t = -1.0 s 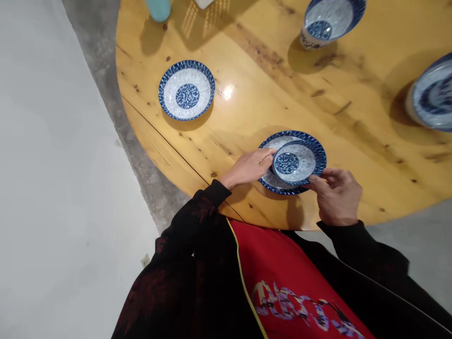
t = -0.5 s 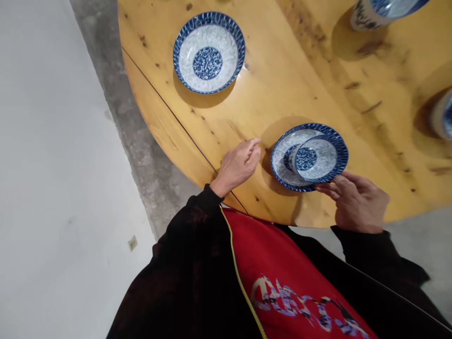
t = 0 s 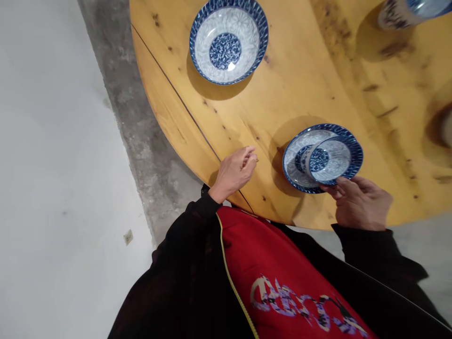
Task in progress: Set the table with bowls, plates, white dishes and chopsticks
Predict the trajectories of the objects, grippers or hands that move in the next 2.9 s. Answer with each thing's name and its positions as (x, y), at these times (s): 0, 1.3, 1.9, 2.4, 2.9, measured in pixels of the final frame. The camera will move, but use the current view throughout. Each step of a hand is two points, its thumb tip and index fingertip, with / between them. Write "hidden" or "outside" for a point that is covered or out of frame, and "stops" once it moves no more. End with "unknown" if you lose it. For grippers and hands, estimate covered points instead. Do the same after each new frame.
blue-and-white patterned bowl: (331, 159) (317, 156) stops
left hand: (255, 156)/(258, 152) (255, 162)/(258, 157) (247, 190)/(250, 182) (252, 239)/(256, 231) (232, 261)/(235, 249)
right hand: (335, 179)/(337, 180) (340, 192)/(339, 191) (278, 221)/(270, 212) (264, 257)/(258, 243) (250, 274)/(241, 256)

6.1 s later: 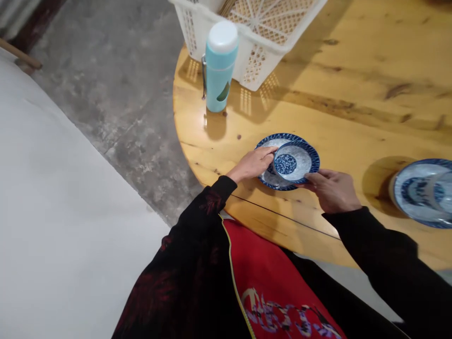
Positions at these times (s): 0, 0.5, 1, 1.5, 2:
left hand: (273, 155)/(282, 152) (270, 152)/(275, 159) (270, 149)/(276, 157) (273, 151)/(276, 162) (267, 146)/(271, 155)
right hand: (300, 175)/(304, 176) (298, 174)/(304, 177) (305, 176)/(314, 175) stops

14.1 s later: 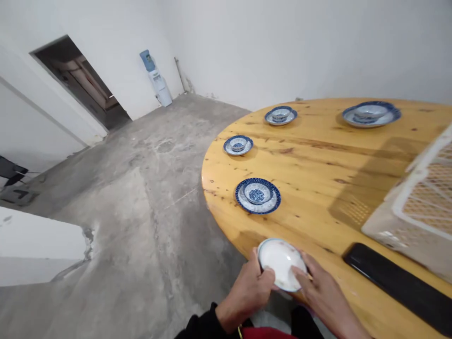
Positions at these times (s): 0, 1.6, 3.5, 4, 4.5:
stack of small white dishes: (281, 266) (173, 209) (289, 147) (311, 145) (314, 142)
right hand: (294, 264)/(288, 249) (178, 209)/(180, 200) (286, 149)/(292, 149) (307, 147)/(315, 147) (316, 146)/(321, 148)

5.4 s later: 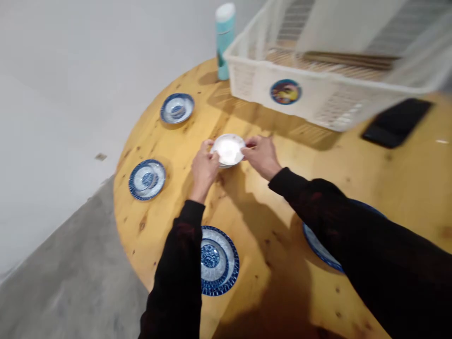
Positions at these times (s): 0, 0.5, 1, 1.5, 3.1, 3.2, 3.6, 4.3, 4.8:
small white dish: (229, 148) (322, 171) (400, 185) (379, 180) (380, 182) (380, 183) stops
left hand: (214, 155)/(215, 146) (300, 189)/(297, 176) (322, 288)/(307, 275) (317, 302)/(308, 291) (329, 309)/(319, 295) (330, 309)/(319, 296) (319, 313)/(307, 300) outside/(288, 331) outside

